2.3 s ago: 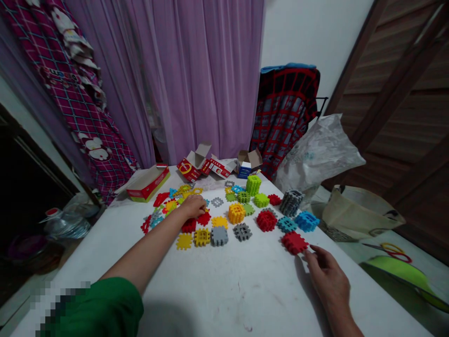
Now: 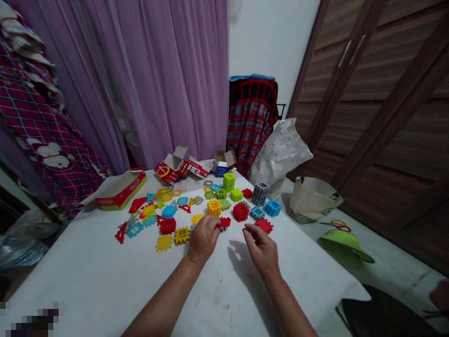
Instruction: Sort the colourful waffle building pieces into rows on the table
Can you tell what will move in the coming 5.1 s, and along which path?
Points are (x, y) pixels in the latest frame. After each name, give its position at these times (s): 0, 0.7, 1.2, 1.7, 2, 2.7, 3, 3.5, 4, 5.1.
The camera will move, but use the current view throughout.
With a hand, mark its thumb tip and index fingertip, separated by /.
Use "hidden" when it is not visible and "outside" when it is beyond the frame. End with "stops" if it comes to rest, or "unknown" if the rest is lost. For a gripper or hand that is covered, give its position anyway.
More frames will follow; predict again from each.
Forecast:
red solid square waffle piece: (224, 223) (237, 232) (265, 224) stops
left hand: (214, 227)/(221, 225) (224, 234)/(232, 234) (221, 244)/(228, 234) (216, 244)/(223, 234) (216, 243)/(222, 233) (195, 229)/(201, 225) (159, 213)/(163, 209) (164, 220)/(175, 205) (167, 222)/(176, 205) (169, 216)/(170, 204)
right hand: (245, 231)/(243, 226) (238, 241)/(241, 229) (270, 229)/(277, 226) (265, 231)/(272, 226) (266, 231)/(273, 226) (271, 232)/(277, 227) (271, 233)/(276, 228) (271, 232)/(276, 230) stops

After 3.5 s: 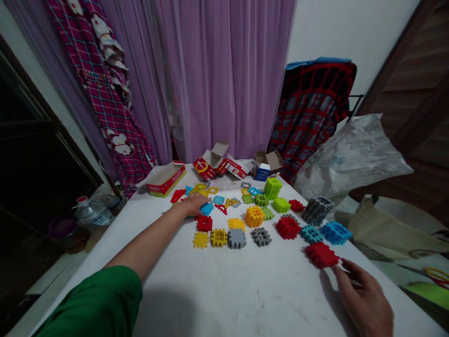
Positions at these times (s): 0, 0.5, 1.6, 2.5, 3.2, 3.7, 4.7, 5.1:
left hand: (200, 215)/(210, 202) (202, 217)/(212, 202) (205, 212)/(205, 200) (202, 211)/(209, 199) (187, 215)/(191, 215) (204, 213)/(210, 198) (210, 214)/(215, 197) (212, 219)/(217, 199)

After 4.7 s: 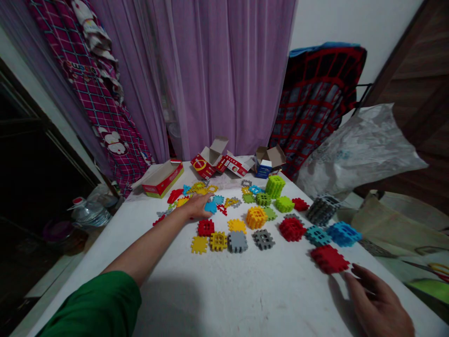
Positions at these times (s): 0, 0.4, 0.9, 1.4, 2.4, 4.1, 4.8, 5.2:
blue open-frame waffle piece: hidden hidden hidden (240, 192) (240, 192) (240, 192) (249, 196) (254, 197)
left hand: (209, 215)/(214, 197) (211, 220)/(216, 199) (195, 201)/(196, 204) (184, 209)/(189, 214) (178, 208)/(185, 216) (205, 200)/(207, 200) (229, 203)/(232, 200) (228, 199)/(229, 197)
right hand: (345, 272)/(350, 269) (344, 272)/(350, 269) (350, 273)/(352, 269) (295, 226)/(292, 221) unknown

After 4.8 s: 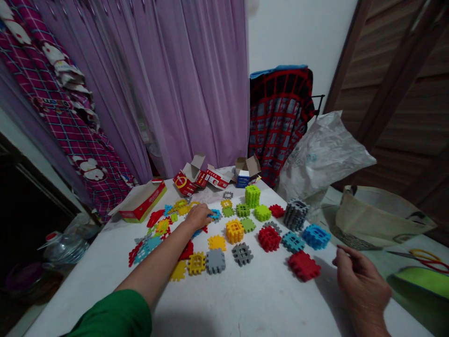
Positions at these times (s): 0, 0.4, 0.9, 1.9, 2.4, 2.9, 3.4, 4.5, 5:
blue open-frame waffle piece: (215, 214) (216, 215) (232, 235) (306, 278) (297, 276) (300, 274) (321, 231) (317, 232) (317, 232)
left hand: (210, 220)/(213, 215) (208, 215)/(209, 213) (226, 235)/(228, 232) (283, 269)/(280, 272) (287, 265)/(281, 269) (287, 262)/(283, 266) (265, 274)/(264, 269) (246, 250)/(250, 252) (209, 218)/(212, 215)
right hand: (338, 252)/(338, 246) (339, 250)/(336, 245) (327, 254)/(323, 250) (310, 275)/(303, 284) (302, 282)/(298, 272) (305, 284)/(304, 272) (324, 237)/(328, 235) (338, 243)/(334, 241) (334, 244)/(332, 242)

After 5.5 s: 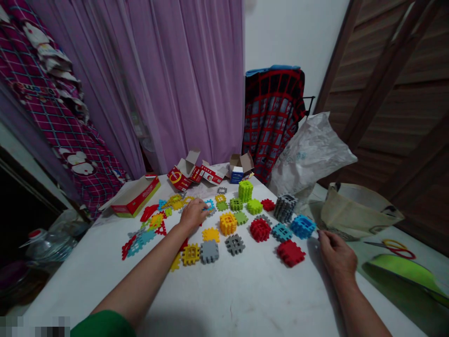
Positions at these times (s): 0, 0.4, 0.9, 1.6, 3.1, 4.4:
blue open-frame waffle piece: (209, 206) (229, 218) (268, 237) (278, 239) (305, 220) (303, 225)
left hand: (208, 212)/(209, 210) (227, 229)/(231, 226) (266, 249)/(260, 231) (270, 233)/(267, 240) (251, 253)/(254, 255) (215, 260)/(221, 267)
right hand: (320, 234)/(318, 233) (322, 238)/(317, 235) (282, 250)/(281, 243) (292, 251)/(291, 247) (310, 227)/(313, 225) (279, 248)/(277, 245)

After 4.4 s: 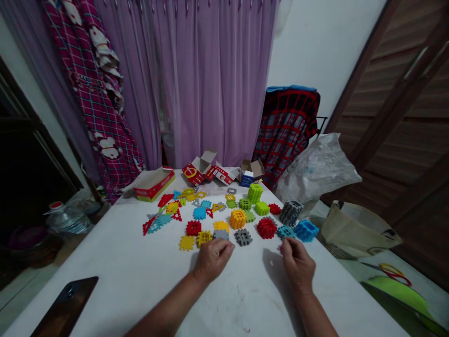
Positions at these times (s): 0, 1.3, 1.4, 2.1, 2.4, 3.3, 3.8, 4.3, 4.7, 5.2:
stack of light blue solid waffle squares: (199, 213) (199, 213) (200, 213) (200, 212) (201, 212) (223, 209) stops
left hand: (229, 242)/(233, 250) (197, 221)/(201, 207) (197, 222)/(201, 207) (196, 221)/(201, 208) (196, 220)/(201, 210) (221, 216)/(221, 204) (220, 220)/(220, 205) (218, 219)/(220, 202) (218, 220)/(221, 203) (219, 220)/(218, 211)
right hand: (285, 242)/(283, 240) (259, 249)/(258, 251) stops

